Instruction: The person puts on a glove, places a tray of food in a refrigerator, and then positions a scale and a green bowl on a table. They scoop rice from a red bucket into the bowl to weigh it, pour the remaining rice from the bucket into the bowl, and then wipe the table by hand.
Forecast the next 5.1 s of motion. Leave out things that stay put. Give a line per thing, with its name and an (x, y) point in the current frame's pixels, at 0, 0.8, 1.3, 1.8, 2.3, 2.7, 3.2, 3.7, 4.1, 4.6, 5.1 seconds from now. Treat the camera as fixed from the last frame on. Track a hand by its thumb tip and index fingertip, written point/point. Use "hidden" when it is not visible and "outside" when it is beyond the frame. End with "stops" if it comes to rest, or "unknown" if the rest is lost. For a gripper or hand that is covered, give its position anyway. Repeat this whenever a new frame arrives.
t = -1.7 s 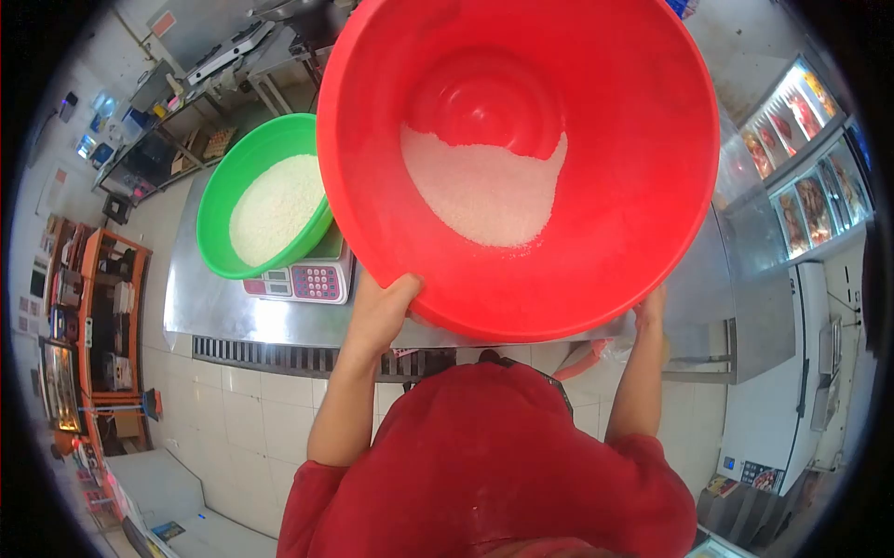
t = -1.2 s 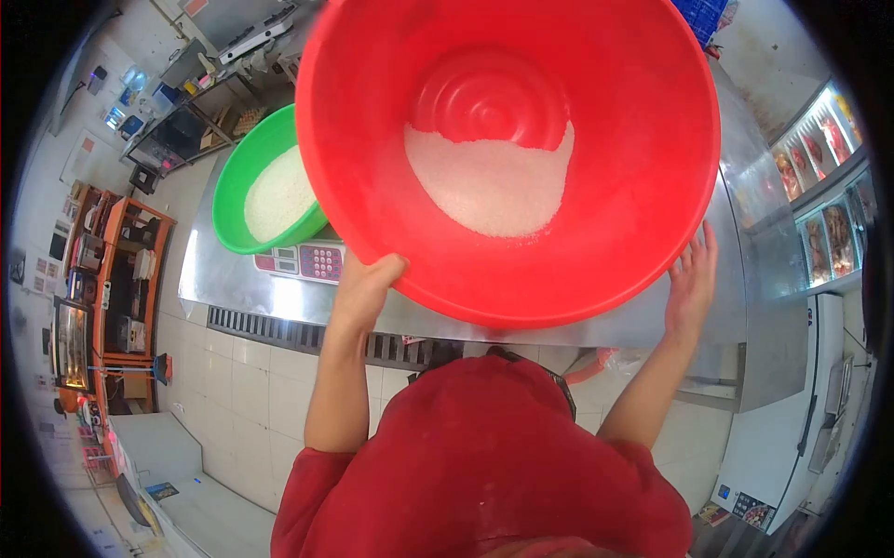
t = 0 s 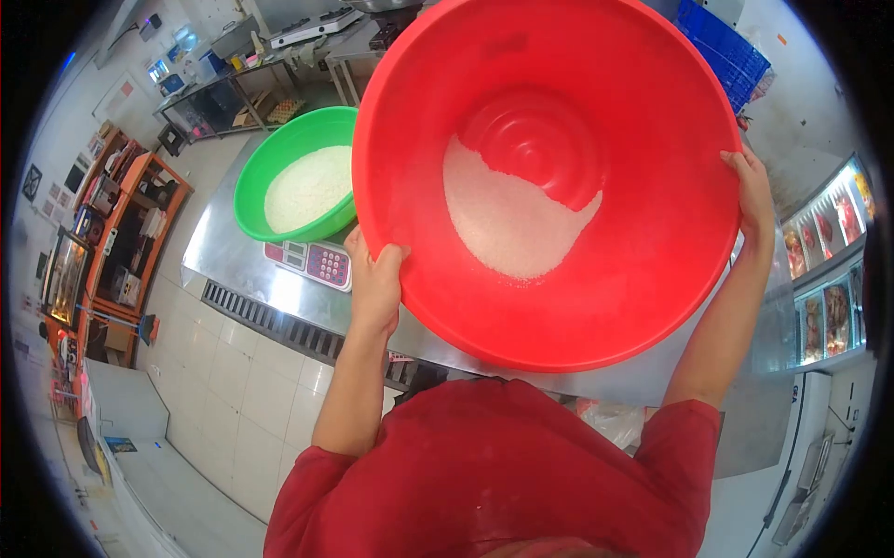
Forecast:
large red plastic bucket: (545, 176) (579, 178) (578, 203) (578, 211) (546, 203) (535, 215) (536, 213) (515, 123) (314, 3) (251, 32) (241, 33)
left hand: (398, 245)/(389, 212) (392, 237)/(391, 211) (377, 278)/(374, 241) (362, 275)/(359, 244) (384, 277)/(378, 244) (391, 278)/(390, 251) (381, 259)/(381, 223) (352, 196)/(356, 163) (227, 74)/(228, 50) (188, 99)/(189, 80) (183, 112)/(181, 96)
right hand: (729, 150)/(720, 139) (726, 219)/(722, 213) (716, 266)/(729, 244) (729, 277)/(745, 265) (739, 232)/(739, 201) (731, 230)/(738, 189) (753, 237)/(750, 222) (845, 188)/(826, 205) unknown

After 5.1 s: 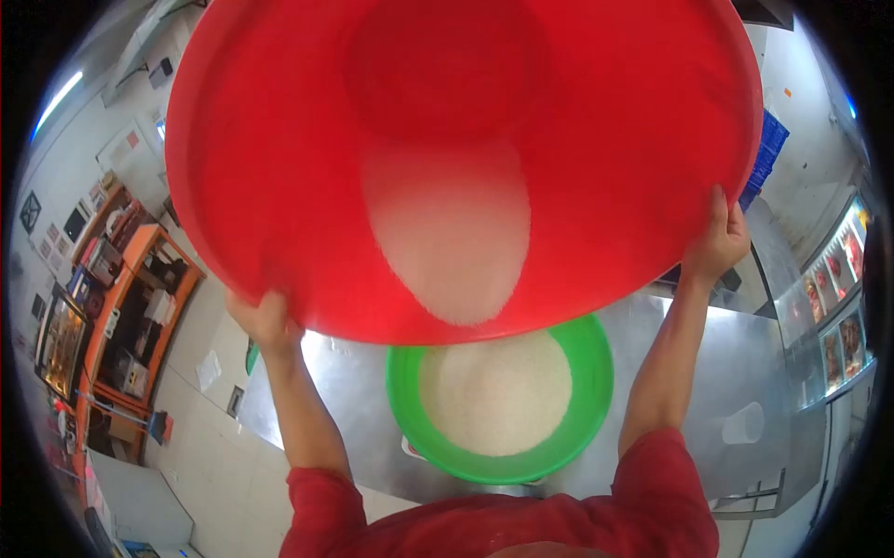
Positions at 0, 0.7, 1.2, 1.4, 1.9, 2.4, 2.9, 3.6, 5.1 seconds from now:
large red plastic bucket: (458, 139) (457, 151) (465, 209) (473, 223) (461, 232) (445, 256) (496, 275) (486, 282) (193, 333)
left hand: (276, 275)/(260, 232) (280, 294)/(260, 249) (292, 291)/(282, 257) (293, 292)/(280, 256) (281, 301)/(267, 265) (275, 309)/(257, 265) (272, 316)/(253, 279) (263, 348)/(236, 305) unknown
right hand: (715, 180)/(707, 174) (721, 211)/(719, 199) (732, 221)/(725, 210) (738, 226)/(729, 215) (742, 233)/(733, 218) (739, 235)/(729, 222) (741, 221)/(736, 215) (754, 243)/(739, 230) outside/(377, 18)

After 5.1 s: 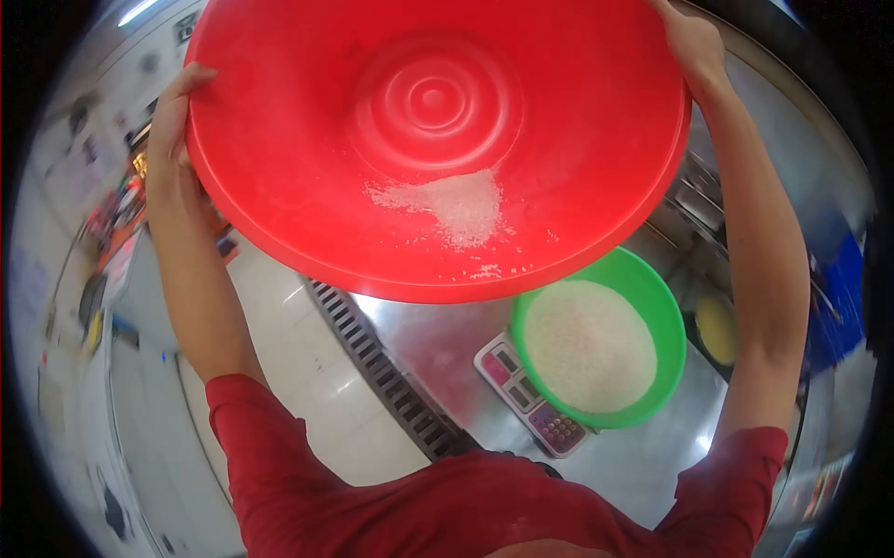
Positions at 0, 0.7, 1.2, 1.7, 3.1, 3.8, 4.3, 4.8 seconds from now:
large red plastic bucket: (439, 119) (234, 437) (259, 505) (210, 442) (524, 442) (408, 441) stops
left hand: (212, 68)/(229, 59) (92, 505)/(96, 499) (126, 504)/(137, 500) (232, 452)/(246, 453) (431, 443)/(435, 438) (362, 487)/(365, 485) (338, 480)/(339, 472) (396, 453)/(399, 446)
right hand: (660, 3)/(664, 29) (239, 319)/(273, 313) (269, 396)/(290, 400) (365, 425)/(389, 439) (501, 498)/(505, 496) outside (744, 532)/(732, 537) (715, 505)/(731, 491)

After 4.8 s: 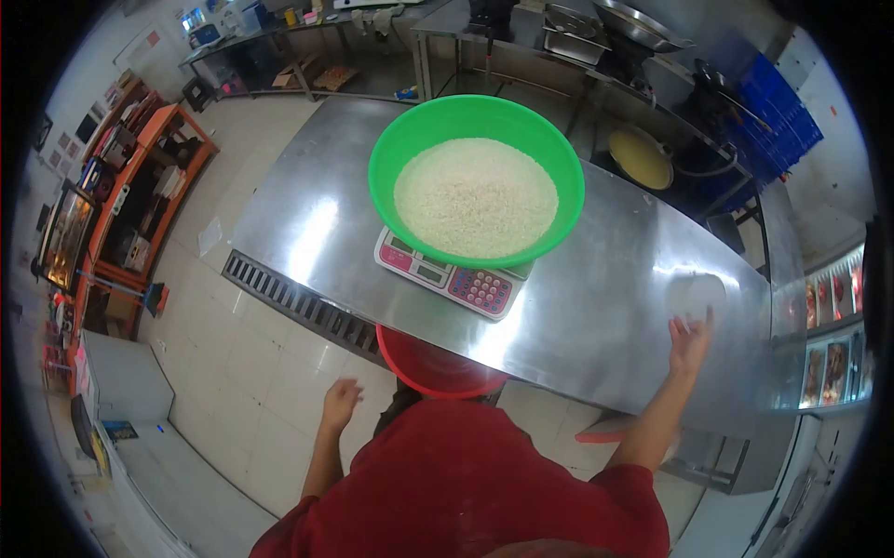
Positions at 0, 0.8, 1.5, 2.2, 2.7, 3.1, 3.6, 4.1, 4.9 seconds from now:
clear plastic cup: (694, 300) (501, 295) (469, 159) (524, 132) (541, 138) (462, 170) (488, 135) (505, 141) (527, 148)
left hand: (356, 386)/(357, 378) (450, 352)/(447, 260) (397, 272)/(381, 219) (324, 311)/(324, 295) (311, 332)/(316, 324) (303, 341)/(308, 333) (299, 346)/(303, 339) (300, 353)/(305, 346) (306, 348)/(311, 341)
right hand: (690, 323)/(702, 306) (531, 312)/(553, 269) (463, 142)/(506, 137) (549, 111)/(547, 132) (540, 127)/(583, 124) (446, 160)/(497, 137) (513, 113)/(522, 129) (524, 117)/(531, 138) (541, 127)/(566, 136)

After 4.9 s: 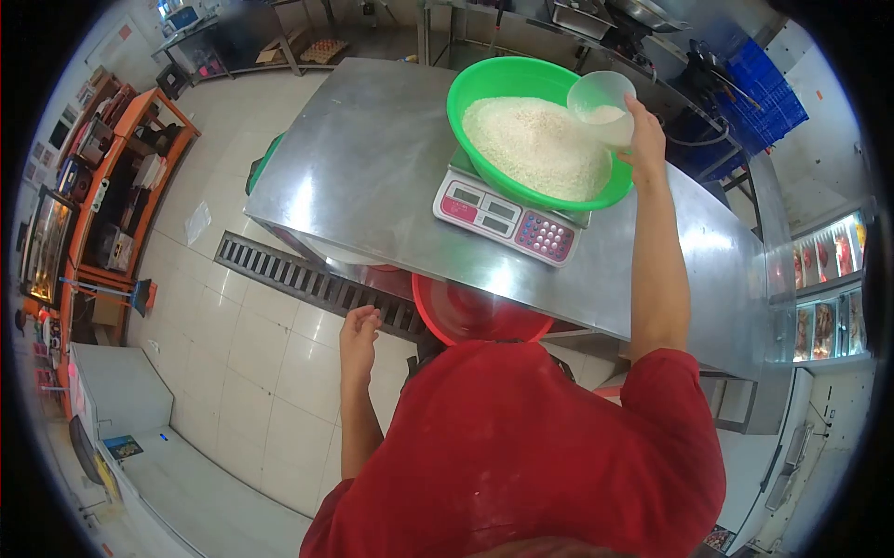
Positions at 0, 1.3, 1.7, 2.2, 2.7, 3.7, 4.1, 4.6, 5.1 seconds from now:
clear plastic cup: (602, 109) (586, 98) (595, 98) (597, 93) (576, 105) (587, 107) (589, 110) (592, 110) (597, 112)
left hand: (372, 312)/(373, 305) (391, 305)/(391, 294) (398, 404)/(392, 407) (395, 411)/(393, 412) stops
right hand: (629, 93)/(632, 103) (616, 84)/(597, 99) (629, 88)/(608, 102) (629, 82)/(617, 91) (588, 92)/(611, 90) (603, 91)/(617, 97) (609, 91)/(616, 101) (611, 92)/(621, 102) (620, 93)/(623, 103)

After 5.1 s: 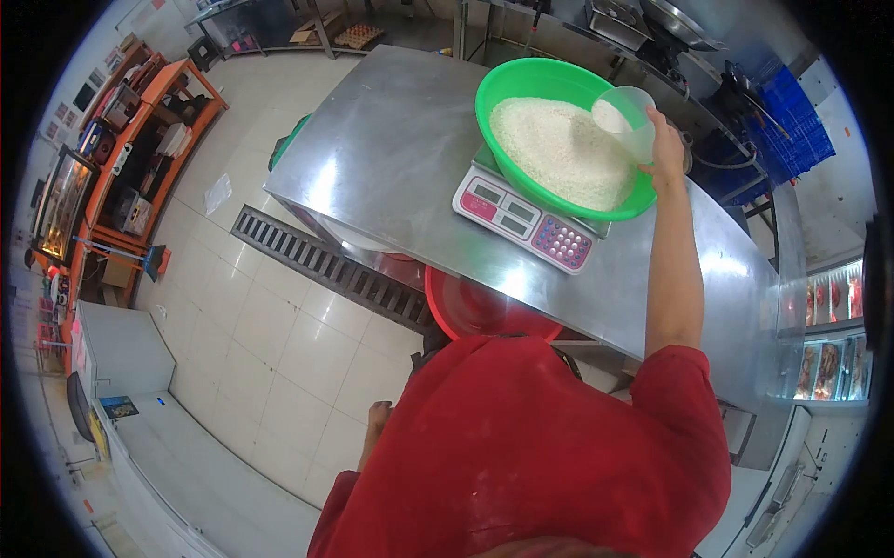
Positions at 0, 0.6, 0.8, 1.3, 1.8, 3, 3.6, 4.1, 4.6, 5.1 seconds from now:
clear plastic cup: (626, 123) (634, 119) (627, 121) (553, 235) (473, 345) hidden hidden hidden hidden hidden
round white lid: hidden hidden hidden hidden hidden hidden hidden (377, 217) (395, 222) (516, 286)
left hand: (390, 398)/(391, 398) (389, 396)/(391, 397) (391, 397)/(390, 396) (386, 391)/(383, 390) (365, 378)/(367, 377) (352, 468)/(355, 467) (369, 411)/(357, 406) (361, 385)/(340, 384) stops
right hand: (650, 105)/(654, 116) (669, 109)/(650, 124) (667, 115)/(640, 127) (613, 217)/(559, 216) (491, 339)/(495, 329) (507, 343)/(511, 336) (411, 289)/(425, 270) (392, 198)/(401, 192) (417, 198)/(425, 192) (532, 249)/(541, 243)

